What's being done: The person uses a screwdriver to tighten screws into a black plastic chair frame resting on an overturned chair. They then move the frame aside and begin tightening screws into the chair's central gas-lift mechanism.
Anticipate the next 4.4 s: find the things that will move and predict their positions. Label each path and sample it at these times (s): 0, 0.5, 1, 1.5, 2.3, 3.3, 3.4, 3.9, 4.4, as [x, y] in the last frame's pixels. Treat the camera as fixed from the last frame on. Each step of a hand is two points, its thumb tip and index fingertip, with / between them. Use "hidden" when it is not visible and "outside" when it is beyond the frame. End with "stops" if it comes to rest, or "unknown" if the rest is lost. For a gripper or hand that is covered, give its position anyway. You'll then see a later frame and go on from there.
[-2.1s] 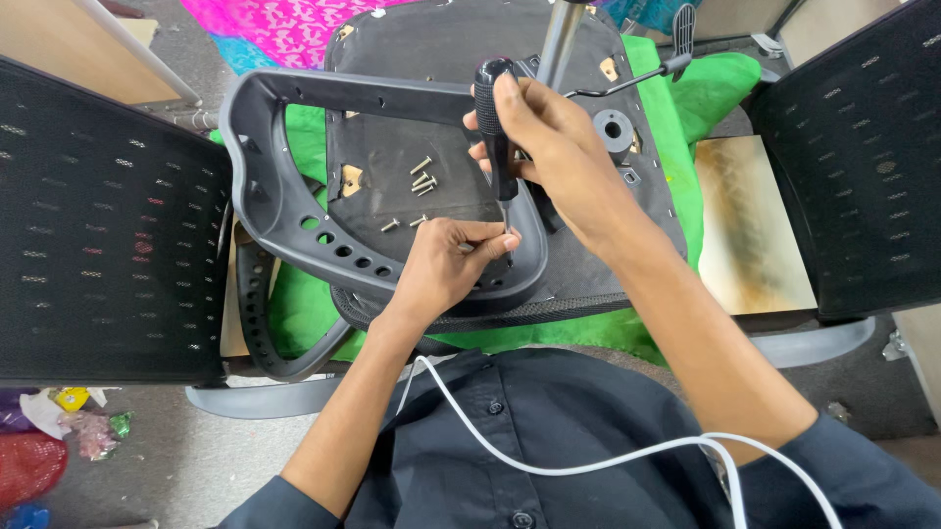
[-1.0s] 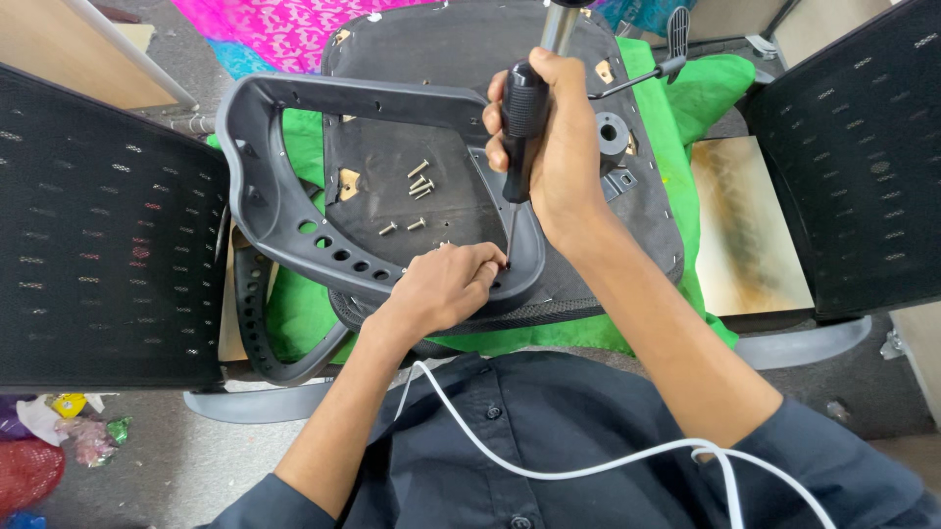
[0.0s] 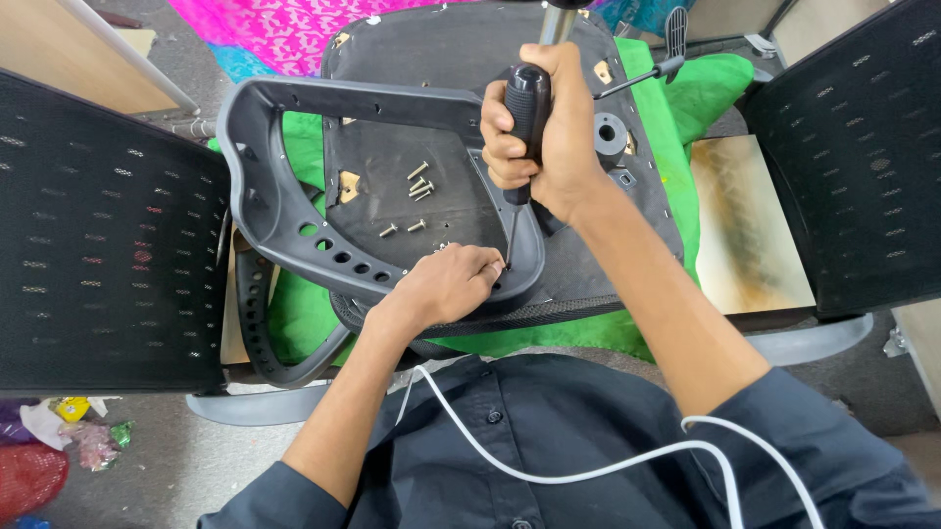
black-handled screwdriver: [525, 137] [525, 135] [530, 147] [528, 141] [520, 150] [529, 143] [525, 142] [502, 160] [510, 157]
right hand: [534, 41]/[517, 126] [557, 37]/[509, 96] [527, 62]/[531, 136] [532, 49]/[523, 117] [514, 70]/[515, 145] [539, 61]/[519, 124] [539, 58]/[514, 108] [486, 97]/[493, 164] [500, 82]/[500, 155]

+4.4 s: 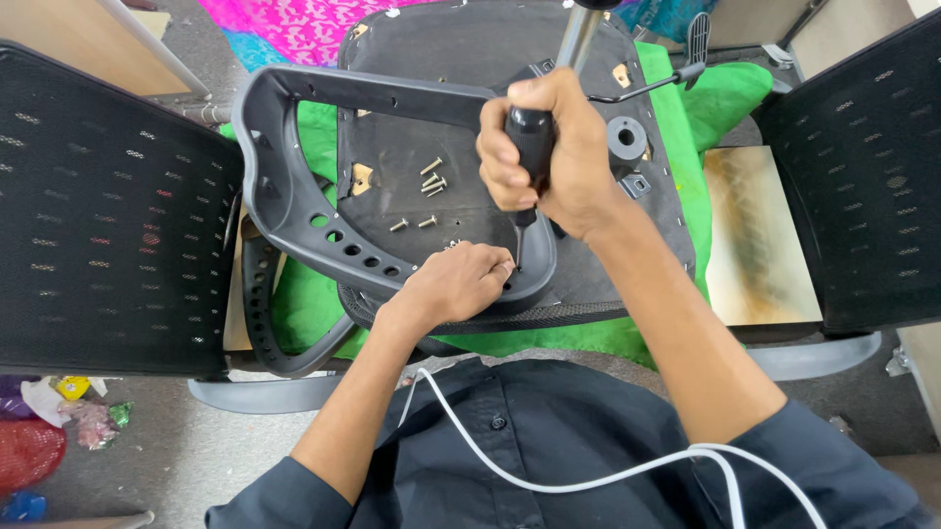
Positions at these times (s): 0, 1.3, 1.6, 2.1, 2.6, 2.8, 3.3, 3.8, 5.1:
black-handled screwdriver: [529, 159] [543, 155] [537, 163] [545, 162] [549, 143] [555, 149] [533, 143] [516, 161] [542, 149]
right hand: [524, 82]/[519, 156] [560, 67]/[532, 133] [535, 82]/[525, 161] [545, 81]/[537, 161] [574, 62]/[538, 108] [573, 66]/[548, 133] [556, 53]/[513, 101] [518, 91]/[491, 143] [553, 63]/[529, 121]

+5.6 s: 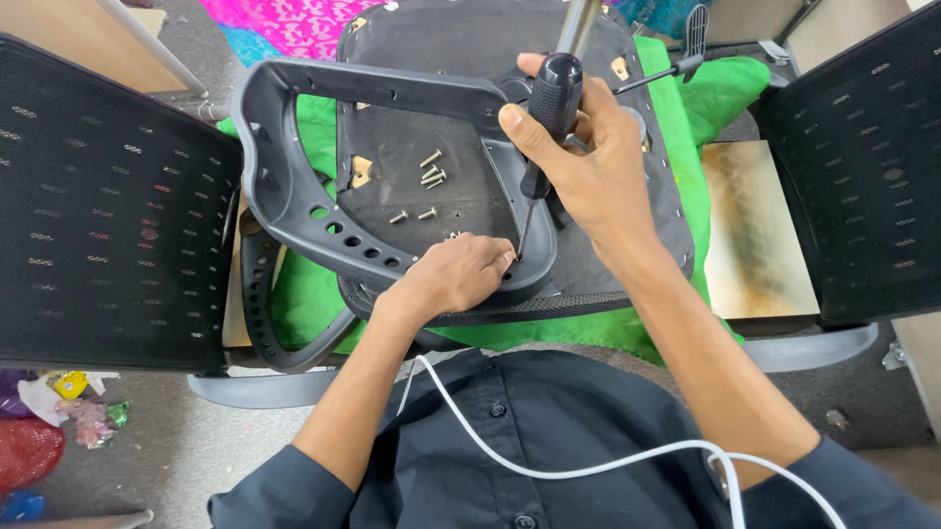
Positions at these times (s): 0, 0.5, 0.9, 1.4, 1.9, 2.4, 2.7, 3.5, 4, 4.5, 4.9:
black-handled screwdriver: [547, 129] [536, 140] [543, 136] [529, 135] [533, 141] [555, 135] [550, 135] [555, 131] [573, 135] stops
left hand: [507, 256]/[498, 269] [506, 256]/[502, 267] [506, 255]/[501, 267] [507, 255]/[501, 268] [506, 255]/[500, 271] [505, 257]/[495, 272] [504, 256]/[498, 270] [506, 255]/[497, 269] [505, 253]/[500, 266] [505, 254]/[503, 264] [505, 256]/[507, 253]
right hand: [507, 122]/[525, 74] [502, 153]/[507, 86] [508, 144]/[519, 100] [503, 180]/[507, 92] [502, 183]/[514, 114] [540, 170]/[538, 98] [512, 169]/[530, 104] [518, 178]/[533, 100] [548, 167]/[544, 100] [543, 166]/[545, 89] [528, 173]/[551, 120]

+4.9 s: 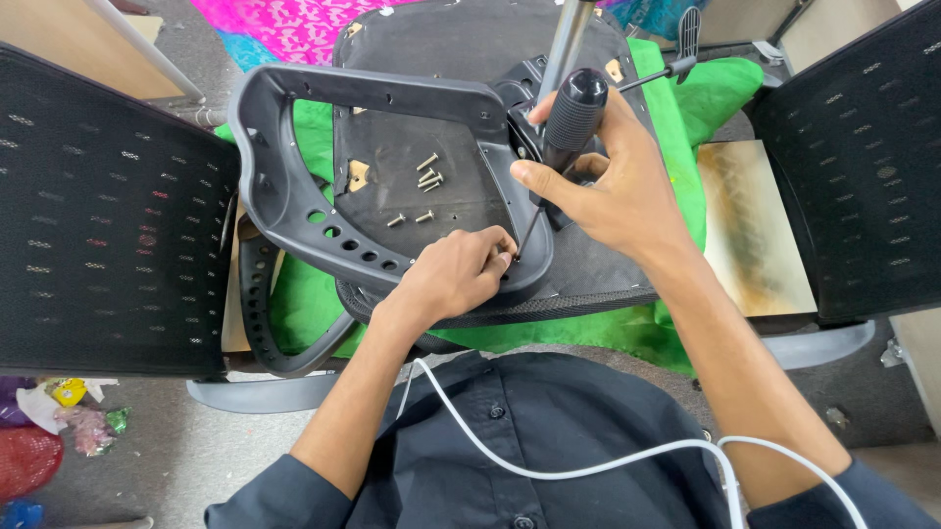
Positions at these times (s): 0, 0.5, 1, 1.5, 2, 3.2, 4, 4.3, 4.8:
black-handled screwdriver: [566, 135] [577, 133] [574, 134] [577, 124] [588, 117] [584, 127] [592, 128] [586, 134] [585, 134]
left hand: [502, 258]/[505, 255] [504, 265]/[513, 252] [510, 264]/[513, 249] [515, 267]/[510, 258] [514, 269]/[503, 265] [508, 265]/[502, 265] [450, 218]/[436, 225] [435, 248]/[432, 243] [421, 227]/[416, 222]
right hand: [525, 175]/[547, 122] [545, 166]/[552, 80] [544, 170]/[546, 83] [541, 160]/[553, 73] [550, 150]/[565, 66] [546, 159]/[561, 77] [551, 159]/[572, 76] [547, 164]/[567, 81] [539, 161]/[569, 80]

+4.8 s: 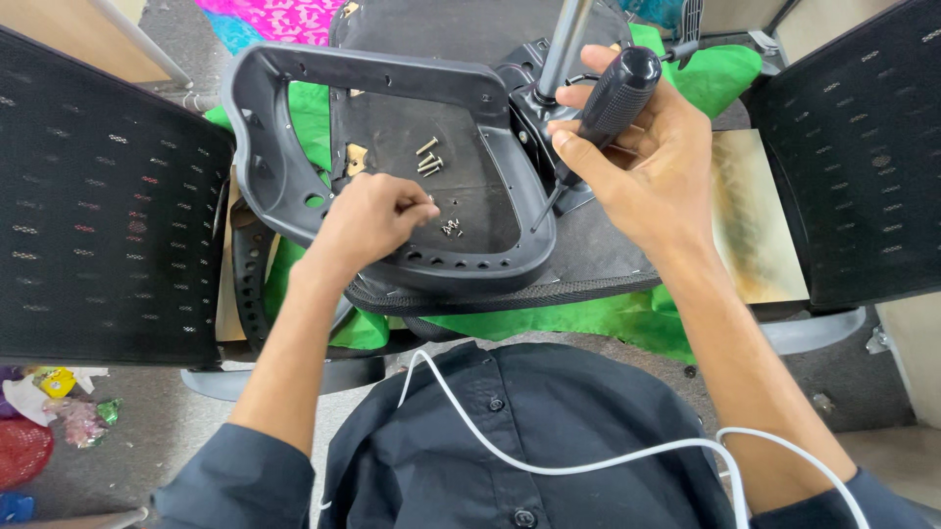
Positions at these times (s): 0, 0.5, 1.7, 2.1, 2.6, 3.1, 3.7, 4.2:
black-handled screwdriver: [606, 112] [554, 119] [425, 115] [409, 108] [400, 111] [397, 112] [387, 110] [398, 108]
left hand: [432, 210]/[426, 205] [392, 234]/[387, 234] [403, 237]/[396, 251] stops
right hand: [559, 140]/[591, 57] [512, 132]/[538, 93] [386, 139]/[413, 84] [377, 132]/[394, 79] [378, 140]/[377, 86] [392, 155]/[375, 80] [377, 158]/[372, 103] [389, 165]/[395, 98]

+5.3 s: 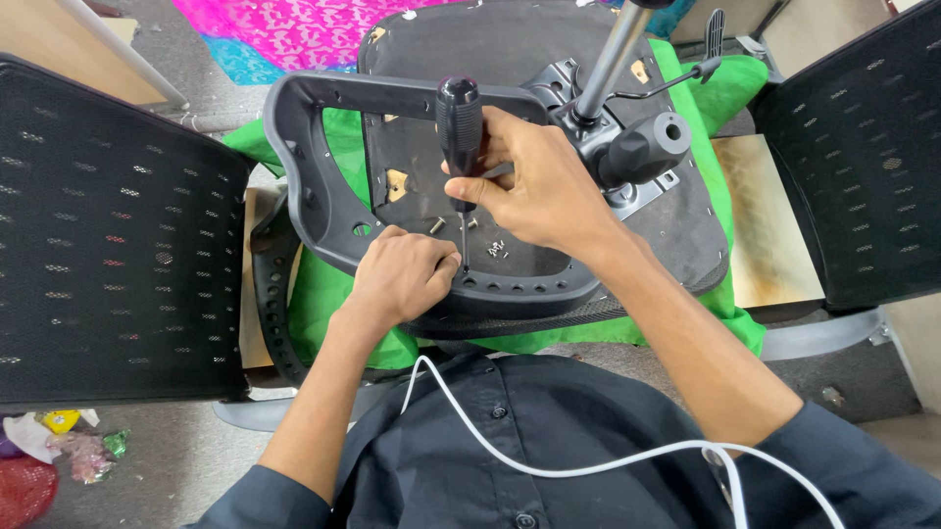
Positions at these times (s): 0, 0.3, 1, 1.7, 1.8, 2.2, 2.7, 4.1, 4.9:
black-handled screwdriver: [460, 143] [471, 141] [467, 146] [468, 154] [469, 151] [485, 149] stops
right hand: [450, 189]/[458, 144] [466, 182]/[464, 121] [460, 183]/[465, 113] [452, 198]/[452, 130] [459, 192]/[459, 123] [451, 187]/[471, 121] [468, 186]/[465, 104] [457, 186]/[475, 113] [460, 183]/[475, 123]

